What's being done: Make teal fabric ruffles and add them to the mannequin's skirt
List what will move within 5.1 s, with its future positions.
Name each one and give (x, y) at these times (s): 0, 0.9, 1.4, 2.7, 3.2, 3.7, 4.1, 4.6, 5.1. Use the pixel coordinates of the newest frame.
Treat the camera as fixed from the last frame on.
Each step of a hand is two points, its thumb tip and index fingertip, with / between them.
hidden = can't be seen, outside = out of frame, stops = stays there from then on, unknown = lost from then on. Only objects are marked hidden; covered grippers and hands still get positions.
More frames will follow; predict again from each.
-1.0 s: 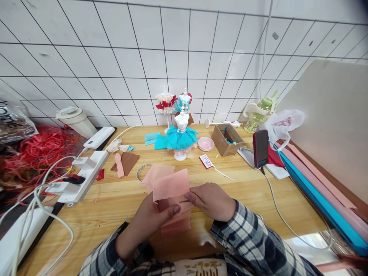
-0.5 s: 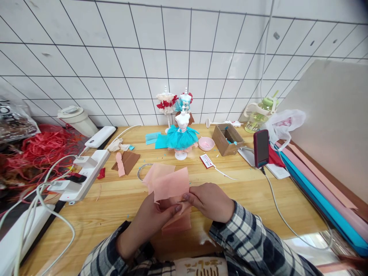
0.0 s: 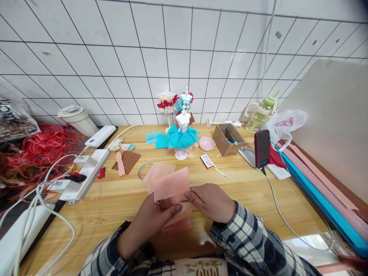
pink fabric piece: (172, 192) (174, 190) (176, 191) (174, 191) (176, 191) (179, 193) (182, 207) (179, 205) (175, 200)
pink fabric piece: hidden hidden hidden hidden hidden hidden (180, 185) (180, 185) (200, 168)
small black thread snips: (185, 201) hidden hidden (174, 203) (178, 202) (182, 201) (211, 184) (222, 178) (222, 178)
right hand: (186, 193)/(192, 202) (180, 198)/(189, 206) (178, 201)/(187, 208) (179, 197)/(186, 206) (174, 202)/(182, 208) (187, 194)/(192, 205) (211, 181)/(215, 187) (192, 176)/(193, 168) (213, 180)/(215, 183)

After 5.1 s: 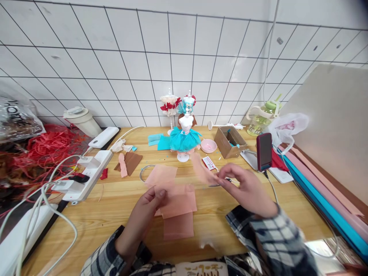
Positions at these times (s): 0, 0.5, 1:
pink fabric piece: (202, 170) (171, 218) (177, 209)
left hand: (166, 192)/(167, 196) (178, 196)/(179, 194) (173, 193)/(179, 191)
right hand: (216, 183)/(217, 185) (188, 196)/(189, 197) (195, 195)/(195, 194)

